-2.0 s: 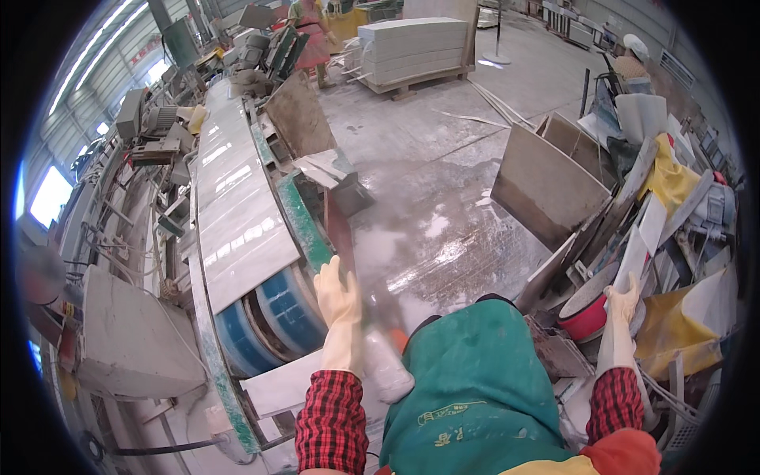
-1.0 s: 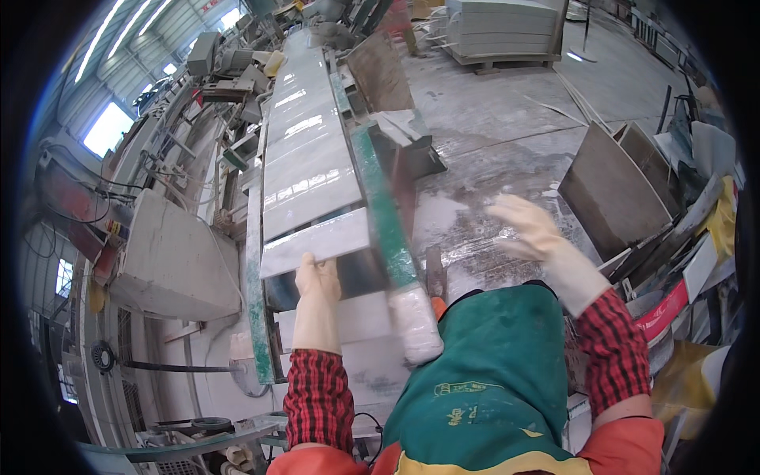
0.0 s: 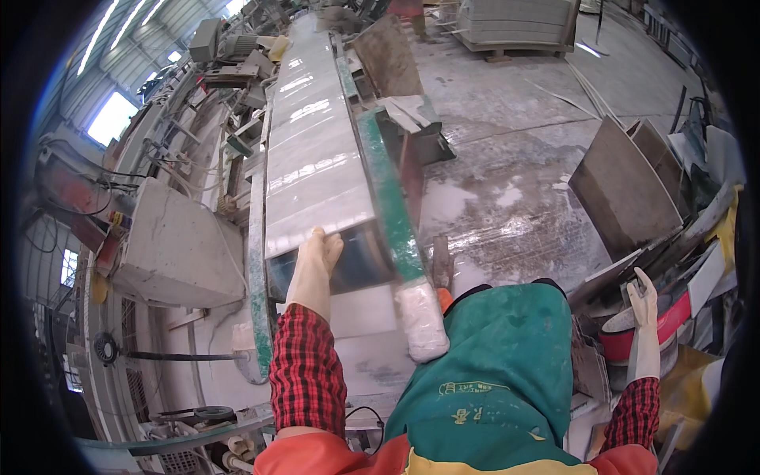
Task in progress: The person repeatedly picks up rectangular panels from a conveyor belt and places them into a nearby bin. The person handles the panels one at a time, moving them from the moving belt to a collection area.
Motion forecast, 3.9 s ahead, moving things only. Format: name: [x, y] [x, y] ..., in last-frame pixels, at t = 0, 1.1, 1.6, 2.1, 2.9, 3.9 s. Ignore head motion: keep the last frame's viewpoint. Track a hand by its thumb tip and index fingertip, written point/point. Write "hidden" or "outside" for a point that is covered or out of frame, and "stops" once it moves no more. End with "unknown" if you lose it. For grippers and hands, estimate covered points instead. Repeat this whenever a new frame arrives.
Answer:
white rectangular stone panel: [318, 224] [319, 206] stops
white rectangular stone panel: [705, 280] [705, 280] hidden hidden [710, 269] [321, 243]
left hand: [320, 229]/[326, 236] [428, 228]/[425, 210] [426, 229]/[426, 210] [426, 229]/[423, 216] [422, 222]/[420, 210] [310, 259]/[310, 253]
right hand: [630, 286]/[636, 267] [687, 289]/[693, 294] unknown

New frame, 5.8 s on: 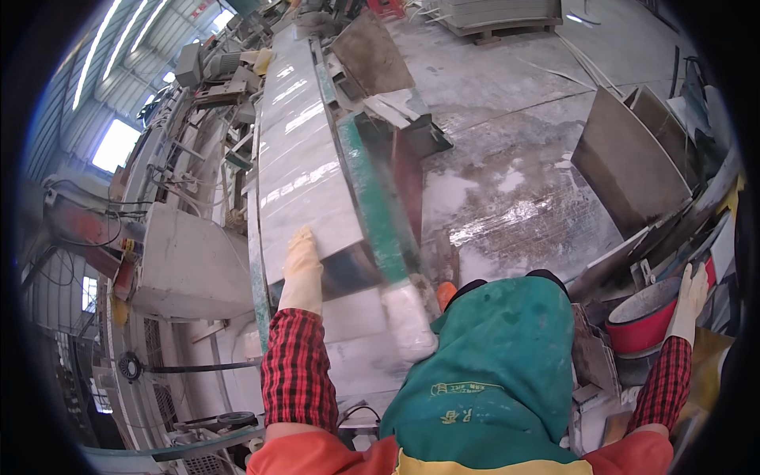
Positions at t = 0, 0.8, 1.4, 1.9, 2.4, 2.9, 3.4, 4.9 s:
white rectangular stone panel: [312, 239] [304, 235] [311, 229] [311, 228] [309, 228] [306, 228] [308, 224] [310, 220]
left hand: [310, 264]/[303, 227] [307, 256]/[297, 224] [309, 254]/[304, 218] [307, 247]/[301, 217] [310, 241]/[298, 219] [306, 249]/[300, 212] [308, 250]/[301, 212] [308, 235]/[301, 206]
right hand: [689, 271]/[702, 264] [698, 267]/[709, 263] [695, 274]/[705, 274] [695, 275]/[702, 277] [699, 274]/[702, 279] [703, 276]/[705, 284] [699, 275]/[708, 272] [692, 279]/[703, 277]

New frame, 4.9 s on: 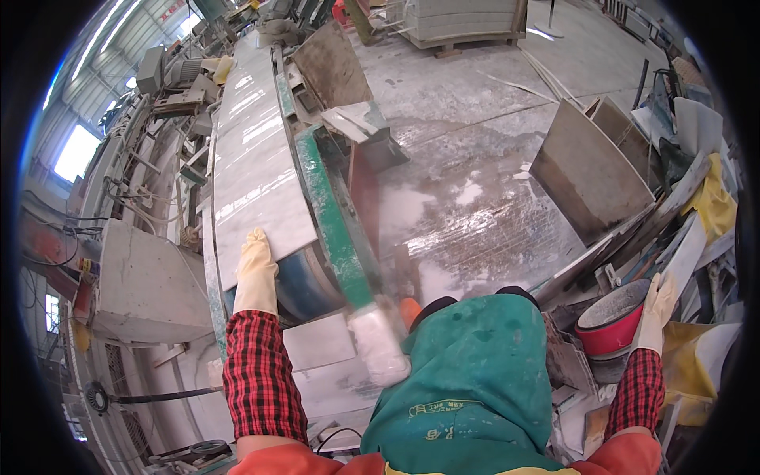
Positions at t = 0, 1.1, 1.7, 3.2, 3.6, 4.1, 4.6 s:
white rectangular stone panel: [683, 261] [682, 259] [674, 204] [266, 283] stops
left hand: [265, 261]/[256, 229] [364, 260]/[358, 242] [391, 240]/[385, 221] [271, 282]/[271, 275] [268, 271]/[276, 267] [271, 266]/[282, 269] [265, 266]/[276, 268]
right hand: [660, 275]/[671, 272] [650, 280]/[669, 279] [666, 233]/[670, 217] [650, 281]/[661, 272] [649, 287]/[660, 278] [645, 295]/[658, 286] [641, 298]/[656, 288]

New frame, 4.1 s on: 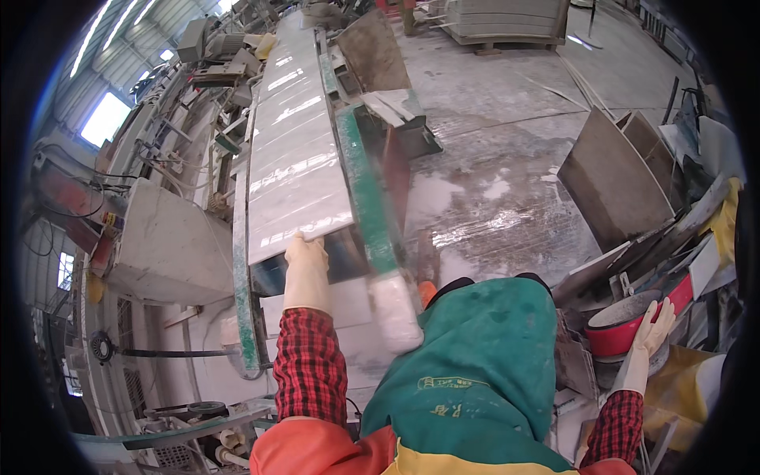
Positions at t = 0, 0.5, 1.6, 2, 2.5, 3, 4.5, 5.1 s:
white rectangular stone panel: [300, 232] [299, 230] [309, 217] [297, 199] stops
left hand: [299, 231]/[309, 235] [293, 230]/[304, 233] [302, 223]/[306, 225] [283, 219]/[279, 213] [388, 218]/[384, 191] [392, 225]/[378, 201] [397, 221]/[384, 200] [407, 230]/[404, 213]
right hand: [656, 305]/[669, 298] [651, 307]/[666, 299] [658, 325]/[666, 319] [682, 377]/[685, 371] [668, 293]/[682, 295] [667, 282]/[681, 285] [664, 288]/[675, 290] [649, 310]/[668, 302]

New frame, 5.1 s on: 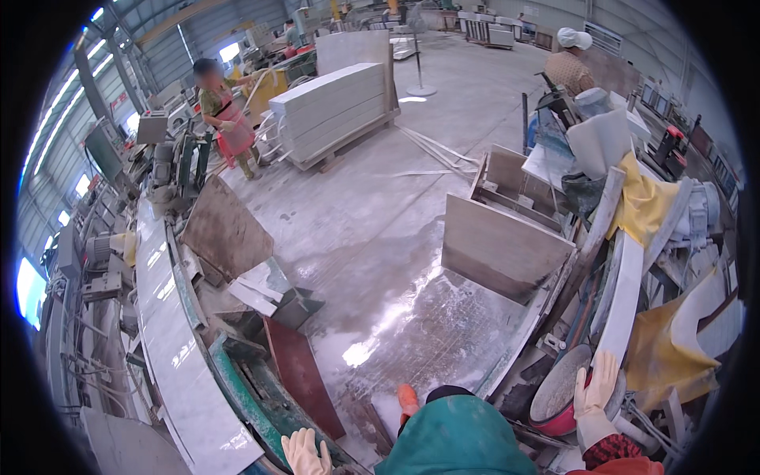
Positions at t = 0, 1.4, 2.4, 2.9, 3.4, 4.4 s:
white rectangular stone panel: [621, 303] [632, 299] [250, 469] [247, 460] [242, 458] [226, 440]
left hand: [323, 443]/[313, 431] [294, 433]/[291, 423] outside/[244, 470] outside/[247, 470] [240, 472]/[245, 465] [235, 473]/[242, 469]
right hand: [585, 373]/[603, 352] [626, 317]/[623, 304] [309, 463]/[275, 454] [550, 308]/[549, 290] [581, 320]/[581, 305] [572, 327]/[576, 312]

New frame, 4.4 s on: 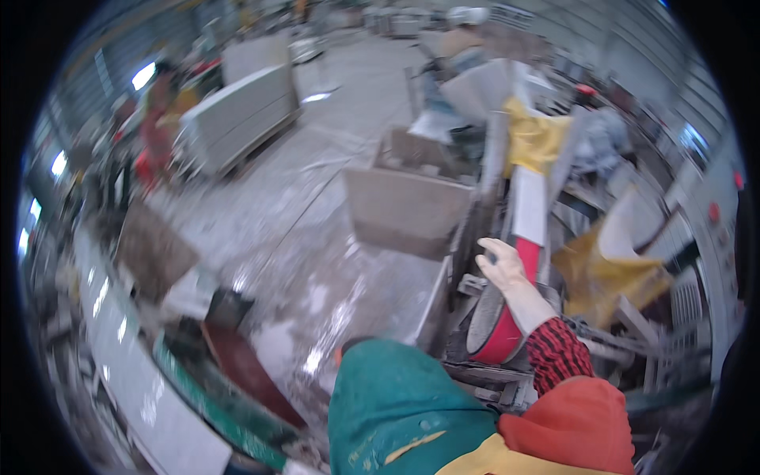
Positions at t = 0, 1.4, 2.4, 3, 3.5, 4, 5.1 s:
white rectangular stone panel: [528, 205] [528, 205] [528, 205] [528, 205] [528, 205] [534, 233] [241, 323]
left hand: outside [234, 392]/[221, 385] [241, 394]/[235, 388] [243, 396]/[237, 391] [243, 397]/[237, 391] [242, 396]/[237, 391] [230, 383]/[233, 368]
right hand: [482, 258]/[483, 243] [515, 252]/[527, 243] [513, 263]/[525, 252] [511, 274]/[523, 260] [510, 280]/[522, 265] [507, 271]/[532, 256] [306, 344]/[277, 314]

